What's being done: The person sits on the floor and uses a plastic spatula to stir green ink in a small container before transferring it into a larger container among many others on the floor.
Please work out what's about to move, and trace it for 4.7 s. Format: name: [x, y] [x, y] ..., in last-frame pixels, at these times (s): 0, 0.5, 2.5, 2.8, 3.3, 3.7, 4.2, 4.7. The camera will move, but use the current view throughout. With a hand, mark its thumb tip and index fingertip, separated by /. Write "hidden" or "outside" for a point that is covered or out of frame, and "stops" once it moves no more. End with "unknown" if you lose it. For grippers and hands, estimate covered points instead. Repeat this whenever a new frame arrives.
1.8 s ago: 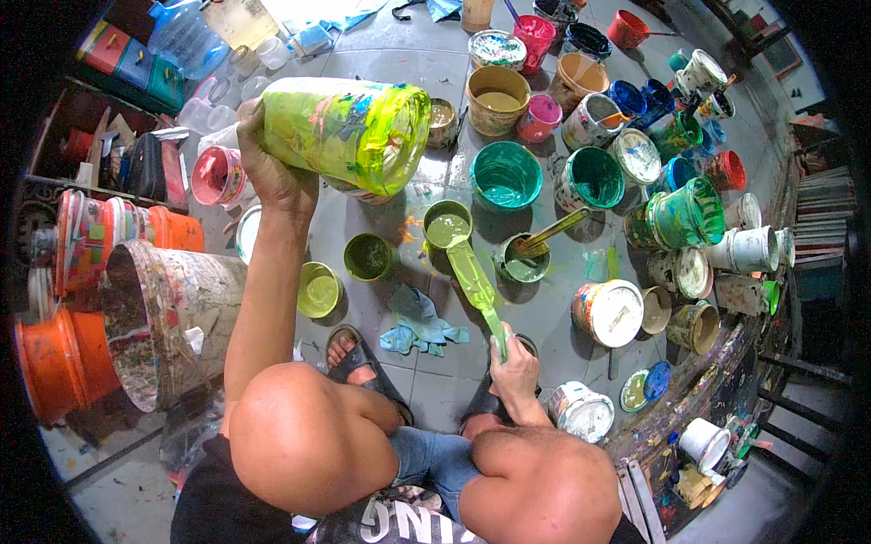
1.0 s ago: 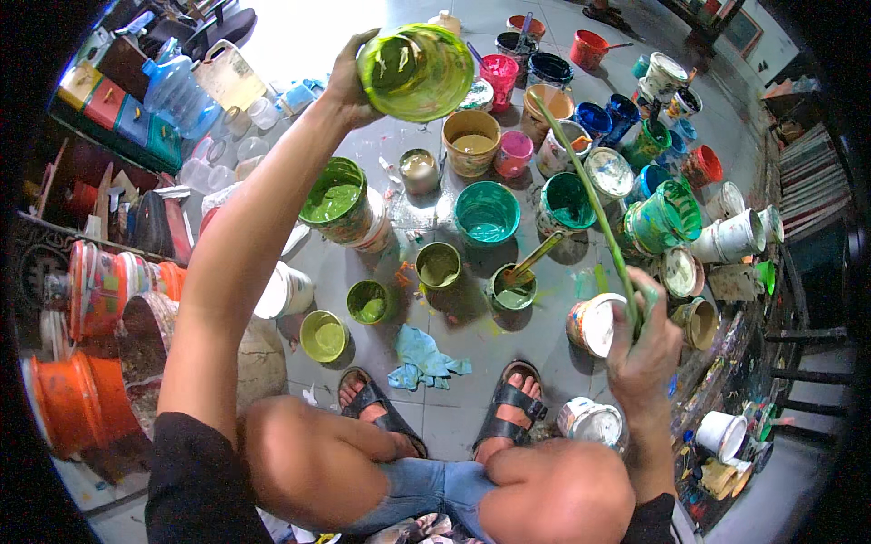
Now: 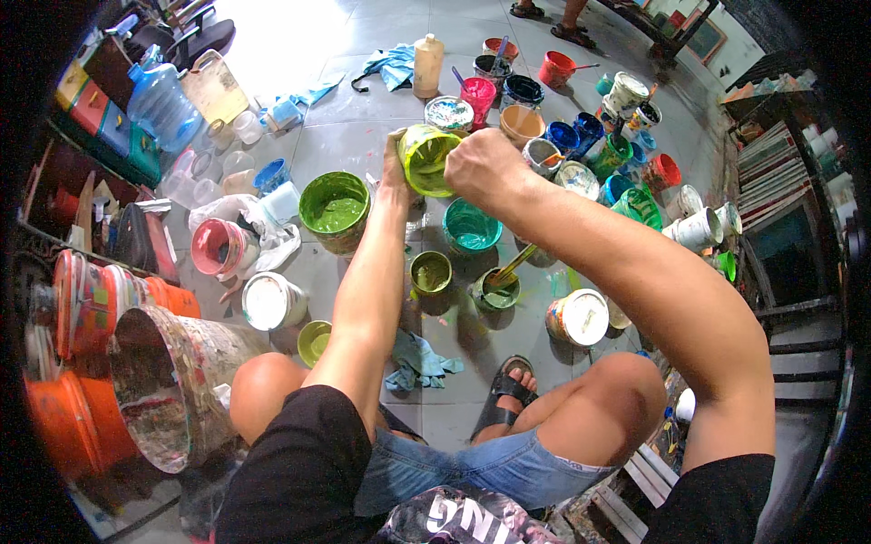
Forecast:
lime-green ink jar: [427, 159] [425, 162] [438, 164] [444, 161] [420, 161] [420, 170] [412, 169] [425, 178]
green plastic spatula: [434, 167] [433, 168] [452, 176] [469, 172] [483, 241] [468, 286] [486, 311] [458, 174]
left hand: [396, 125]/[432, 118] [398, 131]/[432, 124] [404, 140]/[438, 135] [408, 138]/[441, 131] [385, 147]/[414, 137] [390, 153]/[416, 144] [391, 155]/[417, 146] [394, 157]/[426, 153]
right hand: [469, 173]/[476, 176] [466, 161]/[470, 160] [463, 188]/[465, 212] [479, 185]/[493, 218] [525, 267]/[530, 289] [508, 322]/[499, 294] [538, 344]/[522, 317] [493, 195]/[488, 182]

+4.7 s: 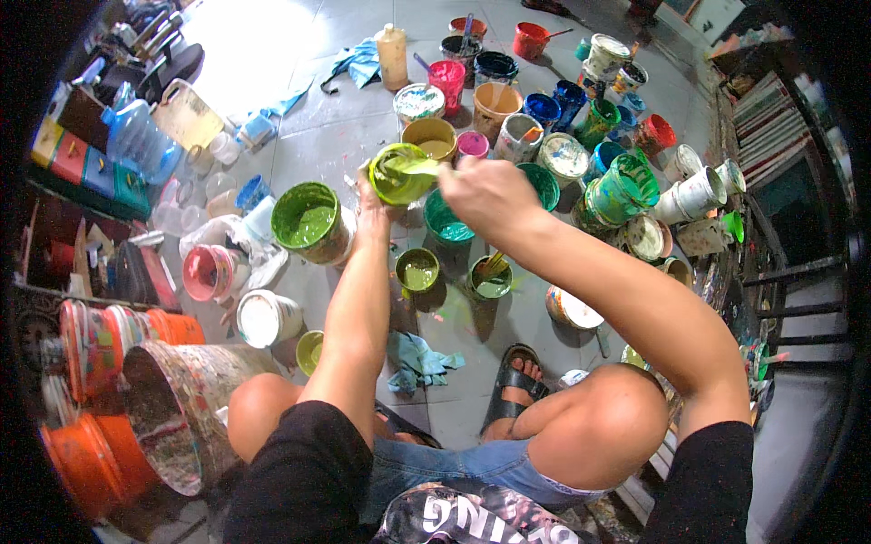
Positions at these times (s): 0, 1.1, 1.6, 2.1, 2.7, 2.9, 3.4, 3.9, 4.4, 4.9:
lime-green ink jar: [400, 174] [387, 171] [382, 158] [370, 120] [100, 139] [67, 291] [85, 442] [110, 446] [121, 459] [180, 433]
green plastic spatula: [422, 169] [404, 184] [409, 176] [489, 223] [446, 298] [455, 298] [471, 305] [461, 306] [468, 306] [473, 277]
left hand: [365, 157]/[398, 147] [361, 152]/[391, 136] [359, 142]/[386, 129] [332, 121]/[361, 94] [70, 195]/[90, 170] unknown
right hand: [463, 184]/[456, 171] [453, 217]/[454, 219] [417, 181]/[420, 209] [537, 255]/[547, 286] [490, 332]/[478, 306] [499, 342]/[486, 316] [518, 353]/[507, 318] [499, 336]/[489, 304] [510, 339]/[499, 310] [527, 317]/[517, 299]

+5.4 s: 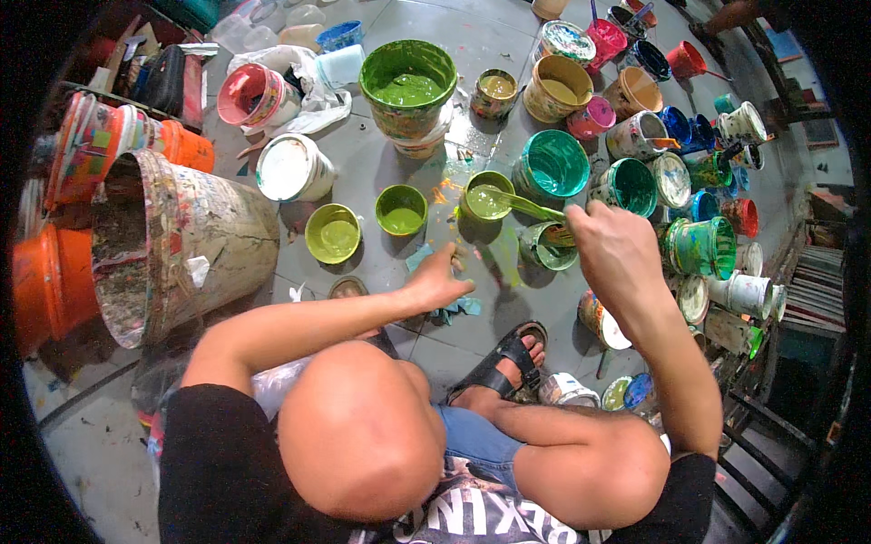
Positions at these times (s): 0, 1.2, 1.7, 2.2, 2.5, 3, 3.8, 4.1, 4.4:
green plastic spatula: [535, 209] [492, 199] [496, 196] [502, 187] [493, 199] [490, 191] [503, 207] [508, 193] [503, 199]
small tub of olive-green ink: [487, 197] [505, 202] stops
left hand: [481, 279]/[470, 245] [509, 220]/[494, 186] stops
right hand: [601, 236]/[595, 228] [536, 196]/[541, 200] [543, 198]/[545, 198] [539, 202]/[540, 204] [535, 198]/[539, 200] [531, 200]/[537, 201] [536, 198]/[548, 197] [534, 191]/[553, 192] [539, 197]/[552, 198]

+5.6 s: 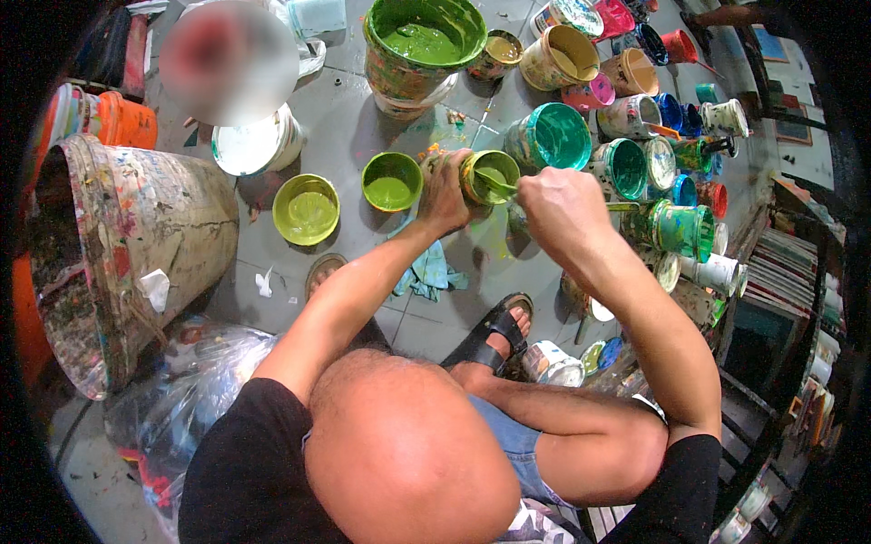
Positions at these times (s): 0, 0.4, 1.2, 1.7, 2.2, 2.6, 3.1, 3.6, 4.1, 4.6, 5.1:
green plastic spatula: [499, 184] [515, 190] [520, 218] [536, 237] [503, 219] [513, 245] [517, 220] [545, 259] [589, 228] [588, 207] [563, 225]
paint-stained light blue rag: [429, 272] [429, 272] [429, 272] [429, 272] [429, 272] [429, 272] [429, 272] [429, 272] [427, 256] [435, 289] [434, 293]
left hand: [486, 196]/[473, 159] [487, 196]/[475, 159] [486, 198]/[474, 162] [471, 205]/[459, 163] [468, 201]/[446, 152] [472, 206]/[447, 149] [468, 209]/[439, 151] [471, 209]/[433, 148] [443, 308]/[465, 272] [425, 291]/[433, 274] [440, 292]/[429, 283]
right hand: [547, 195]/[549, 200] [552, 192]/[553, 196] [570, 278]/[553, 240] [591, 303]/[575, 267] [527, 271]/[515, 271] [546, 295]/[534, 302] [548, 289]/[552, 257] [586, 321]/[588, 296] [635, 269]/[644, 261] [637, 247]/[645, 239] [601, 250]/[614, 243]

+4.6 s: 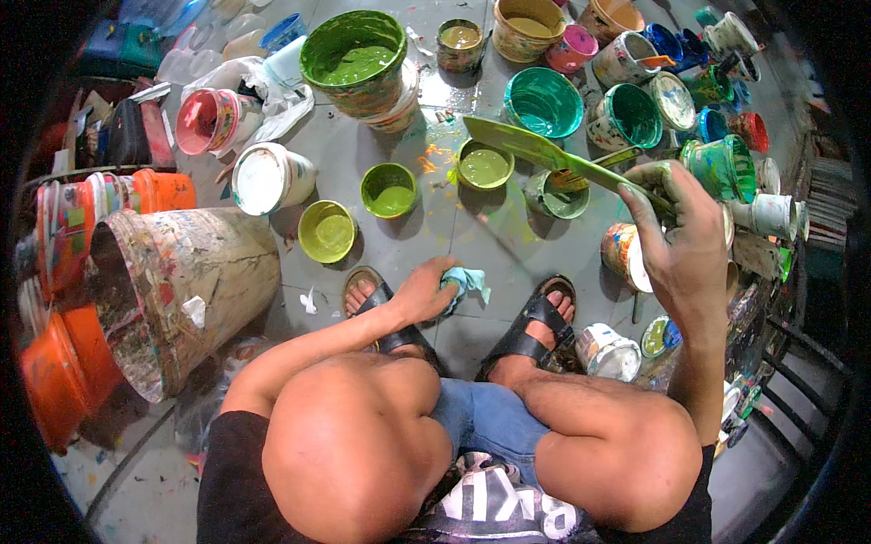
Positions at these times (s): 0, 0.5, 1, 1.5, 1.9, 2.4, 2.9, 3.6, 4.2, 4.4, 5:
green plastic spatula: [561, 159] [529, 185] [379, 180] [254, 192] hidden hidden hidden hidden hidden hidden hidden
paint-stained light blue rag: [465, 283] [463, 288] [466, 289] [454, 293] [352, 42] hidden hidden hidden hidden hidden hidden
left hand: [456, 286]/[462, 268] [468, 285]/[458, 278] [468, 299]/[473, 279] [460, 252]/[465, 245] outside/[457, 4] unknown
right hand: [633, 192]/[640, 178] [583, 203]/[595, 192] [280, 248]/[281, 239] [315, 227]/[274, 202] [422, 89]/outside unknown

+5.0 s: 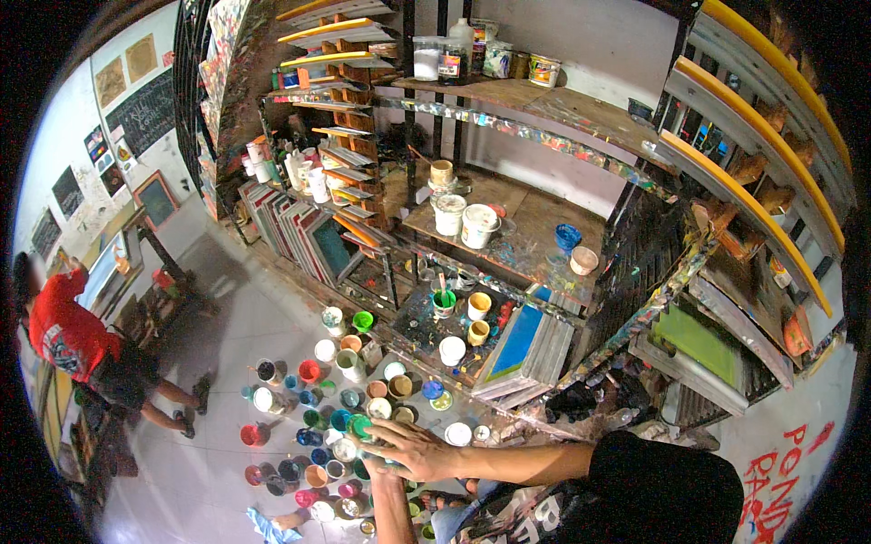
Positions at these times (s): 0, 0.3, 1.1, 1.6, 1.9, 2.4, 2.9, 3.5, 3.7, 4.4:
paint-stained light blue rag: [377, 458] [391, 438] hidden hidden hidden hidden hidden hidden hidden hidden
left hand: [352, 438]/[367, 421] [357, 430]/[387, 411] [278, 525]/[300, 514] outside outside outside outside outside outside outside
right hand: [385, 468]/[367, 445] [394, 455]/[381, 432] [580, 448]/[585, 447] [584, 456]/[595, 457] [582, 449]/[603, 453] [576, 460]/[592, 463] [565, 450]/[580, 450] [547, 436]/[565, 434] [556, 427]/[561, 425] [557, 418]/[572, 419]

